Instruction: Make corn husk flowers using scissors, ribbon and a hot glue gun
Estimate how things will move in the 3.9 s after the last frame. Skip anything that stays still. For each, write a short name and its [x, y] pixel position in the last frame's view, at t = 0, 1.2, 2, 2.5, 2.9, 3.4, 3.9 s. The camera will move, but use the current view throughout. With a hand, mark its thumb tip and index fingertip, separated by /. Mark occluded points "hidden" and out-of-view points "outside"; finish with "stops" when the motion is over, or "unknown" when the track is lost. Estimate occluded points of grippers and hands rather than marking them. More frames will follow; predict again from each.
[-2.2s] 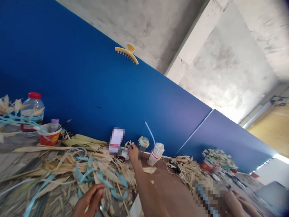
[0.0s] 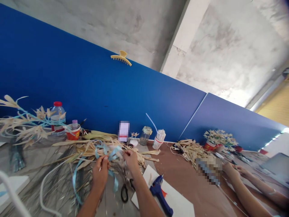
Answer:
pointed beige corn husk leaf: [120, 158] [118, 171] [135, 155] [104, 166] [117, 159] [129, 153] [132, 154]
corn husk remnant with knobbed stem: hidden [127, 193] [130, 178] [120, 191] [122, 183] [124, 175] hidden
light blue ribbon: [107, 153] [104, 157] [108, 174] [100, 166] [104, 155] stops
left hand: [108, 156]/[109, 158] [115, 159]/[113, 162] [123, 164]/[123, 161] [114, 157]/[114, 156] [116, 158]/[116, 154] [124, 162]/[126, 165] [115, 158]/[114, 162]
right hand: [123, 154]/[122, 156] [120, 176]/[124, 185] [135, 152]/[133, 157] [113, 171]/[114, 174] unknown

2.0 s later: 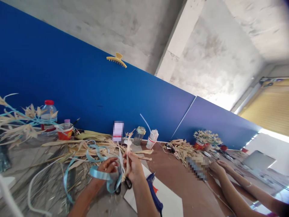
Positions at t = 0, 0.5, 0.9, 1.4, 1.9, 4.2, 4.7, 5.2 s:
pointed beige corn husk leaf: [128, 154] [97, 164] [110, 158] [122, 152] [126, 152] [129, 155] [130, 153] [107, 141]
corn husk remnant with knobbed stem: [122, 175] [112, 189] [114, 181] [117, 173] hidden hidden [108, 192] [108, 192]
light blue ribbon: [100, 173] [92, 165] [97, 154] stops
left hand: [116, 162]/[116, 160] [107, 156]/[107, 155] [109, 157]/[109, 153] [117, 160]/[119, 163] [108, 157]/[107, 161] unknown
right hand: [128, 150]/[127, 155] [106, 169]/[107, 172] unknown

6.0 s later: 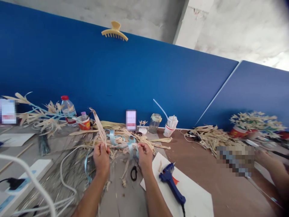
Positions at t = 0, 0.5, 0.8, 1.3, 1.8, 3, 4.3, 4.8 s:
pointed beige corn husk leaf: [100, 128] [113, 129] [117, 130] [122, 134] [112, 129] [113, 129] [123, 129] [117, 128]
left hand: [104, 143]/[106, 146] [110, 143]/[112, 145] [112, 143]/[113, 143] [117, 144]/[117, 145] [109, 143]/[109, 142] [115, 143]/[113, 140] [124, 147]/[123, 146] [115, 143]/[113, 143]
right hand: [139, 145]/[137, 145] [144, 145]/[146, 139] [138, 147]/[135, 143] [146, 146]/[145, 144] [132, 153]/[128, 147] [134, 150]/[132, 152] [124, 155]/[124, 157] [136, 147]/[135, 144]

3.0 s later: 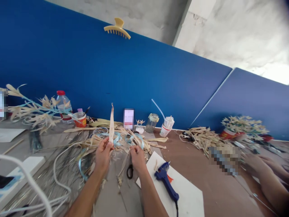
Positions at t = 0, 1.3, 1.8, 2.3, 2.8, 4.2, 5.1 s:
pointed beige corn husk leaf: [112, 127] [121, 128] [116, 126] [110, 127] [103, 129] [103, 143] [103, 143]
wide yellow-green corn husk: [102, 124] [102, 124] [102, 124] [102, 124] [102, 124] [102, 119] [123, 150]
left hand: [112, 141]/[110, 138] [121, 145]/[120, 145] [113, 141]/[111, 141] [111, 141]/[110, 141] [111, 144]/[111, 144] [125, 147]/[125, 152] [126, 149]/[123, 150]
right hand: [131, 149]/[129, 151] [121, 153]/[121, 155] [133, 146]/[132, 142] [128, 149]/[125, 146] [130, 144]/[130, 142] [108, 111]/[106, 113] [126, 146]/[128, 149]

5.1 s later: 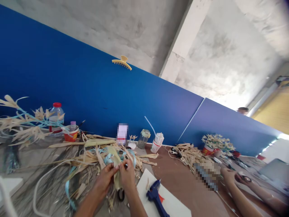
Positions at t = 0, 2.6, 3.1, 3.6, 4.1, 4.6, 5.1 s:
pointed beige corn husk leaf: [100, 159] [116, 170] [114, 168] [111, 157] stops
wide yellow-green corn husk: [117, 167] hidden hidden [146, 164] [147, 159] [148, 160] [148, 160]
thin corn husk strip: hidden [118, 161] [108, 165] [110, 177] [116, 180] [120, 174] [119, 171]
left hand: [121, 166]/[118, 167] [109, 161]/[104, 164] [101, 157]/[97, 159] [120, 164]/[115, 167] [125, 173]/[121, 176] [126, 175]/[119, 177] [119, 172]/[115, 175]

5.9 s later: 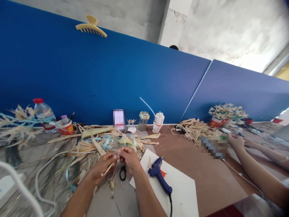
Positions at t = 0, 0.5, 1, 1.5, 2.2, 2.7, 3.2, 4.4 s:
thin corn husk strip: [114, 161] [119, 158] [116, 152] [116, 152] [117, 154] [116, 152] [108, 152] [114, 149]
left hand: [119, 155]/[116, 160] [120, 157]/[117, 160] [117, 154]/[114, 157] [117, 154]/[113, 158] [118, 155]/[117, 159] [109, 153]/[107, 156] [98, 148]/[93, 151] [114, 151]/[112, 155]
right hand: [118, 150]/[118, 153] [120, 151]/[119, 151] [116, 155]/[118, 155] [117, 156]/[118, 157] [117, 157]/[119, 159] [126, 150]/[127, 150] [156, 141]/[158, 143] [121, 147]/[119, 153]

